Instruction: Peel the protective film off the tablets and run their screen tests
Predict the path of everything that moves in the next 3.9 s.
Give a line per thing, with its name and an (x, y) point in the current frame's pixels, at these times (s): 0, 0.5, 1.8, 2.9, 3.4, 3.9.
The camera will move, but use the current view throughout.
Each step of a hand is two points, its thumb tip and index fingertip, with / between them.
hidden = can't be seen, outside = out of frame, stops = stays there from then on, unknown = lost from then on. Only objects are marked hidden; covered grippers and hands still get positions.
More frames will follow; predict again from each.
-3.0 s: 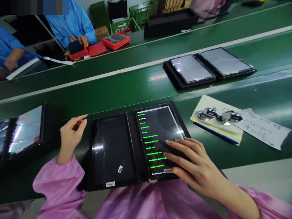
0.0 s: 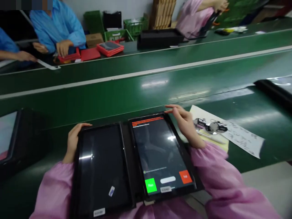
left hand: (82, 125)/(90, 127) (83, 125)/(90, 126) (71, 139)/(75, 135) (90, 176)/(95, 178) (84, 180)/(87, 180) (123, 202)/(131, 199)
right hand: (175, 109)/(166, 114) (139, 145)/(135, 137) (145, 160)/(146, 157) unknown

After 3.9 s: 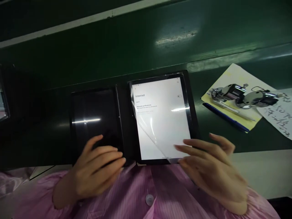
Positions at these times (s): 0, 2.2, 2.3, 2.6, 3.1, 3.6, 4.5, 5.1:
black tray with two tablets: (130, 122) hidden (129, 29) (143, 29) stops
black tray with two tablets: (4, 97) (134, 116) (136, 119) (131, 126) (131, 125) (131, 125) (131, 125) (129, 123)
clear protective film: outside outside outside outside (154, 123) (150, 112) (144, 94) (147, 74)
left hand: (116, 161)/(123, 160) (91, 115)/(91, 107) (96, 122)/(93, 113) (129, 158)/(123, 155) (148, 166)/(154, 164) (103, 159)/(115, 155) (127, 145)/(126, 150) (144, 153)/(131, 158)

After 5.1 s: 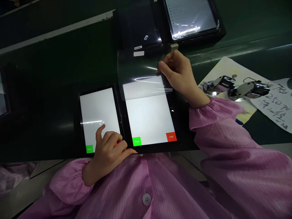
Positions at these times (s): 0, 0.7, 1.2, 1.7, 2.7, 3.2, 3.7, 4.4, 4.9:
clear protective film: (144, 73) (147, 76) (147, 78) (147, 78) (149, 79) (149, 78) (148, 73) (157, 43) (142, 37)
left hand: (135, 146)/(122, 151) (136, 152)/(124, 157) (136, 153)/(123, 153) (146, 154)/(142, 139) unknown
right hand: (158, 63)/(164, 66) (161, 68)/(167, 74) (164, 66)/(167, 72) (161, 70)/(167, 75) (165, 73)/(166, 75) (165, 72)/(167, 75) (167, 65)/(173, 71) (224, 44)/(214, 55) (190, 67)/(191, 66)

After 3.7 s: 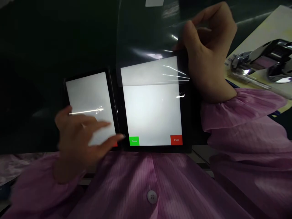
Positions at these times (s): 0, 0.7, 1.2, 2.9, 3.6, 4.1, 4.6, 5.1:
clear protective film: (151, 40) outside outside (155, 158) (157, 156) (161, 128) (162, 106) (161, 106)
clear protective film: (90, 106) (90, 106) (90, 106) (96, 114) (88, 130) (90, 148) (91, 155) (76, 143)

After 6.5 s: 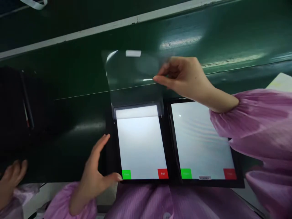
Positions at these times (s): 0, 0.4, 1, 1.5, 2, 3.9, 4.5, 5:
clear protective film: (135, 84) (136, 90) (132, 89) (137, 78) (139, 76) (137, 148) stops
left hand: (118, 169)/(104, 137) (130, 178)/(108, 159) (131, 180)/(109, 162) (130, 179)/(110, 163) (129, 179)/(111, 165) (115, 186)/(105, 174) (122, 174)/(124, 163) (111, 123)/(107, 106)
right hand: (153, 80)/(159, 79) (152, 94)/(152, 95) (151, 93)/(151, 96) (159, 88)/(160, 88) (172, 99)/(174, 100) unknown

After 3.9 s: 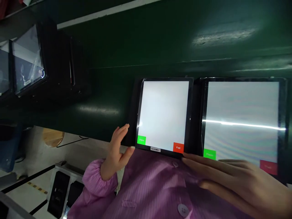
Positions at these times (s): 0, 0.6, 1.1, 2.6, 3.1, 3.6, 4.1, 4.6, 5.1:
black tray with two tablets: (197, 120) (197, 120) (192, 123) (186, 95) (187, 96) (188, 124) (189, 122) stops
left hand: (133, 146)/(129, 130) (139, 140)/(145, 128) (145, 83)/(142, 70) (145, 75)/(142, 78) (135, 67)/(135, 74) (139, 102)/(132, 89) (135, 134)/(125, 115) (143, 92)/(143, 84) (141, 90)/(144, 87)

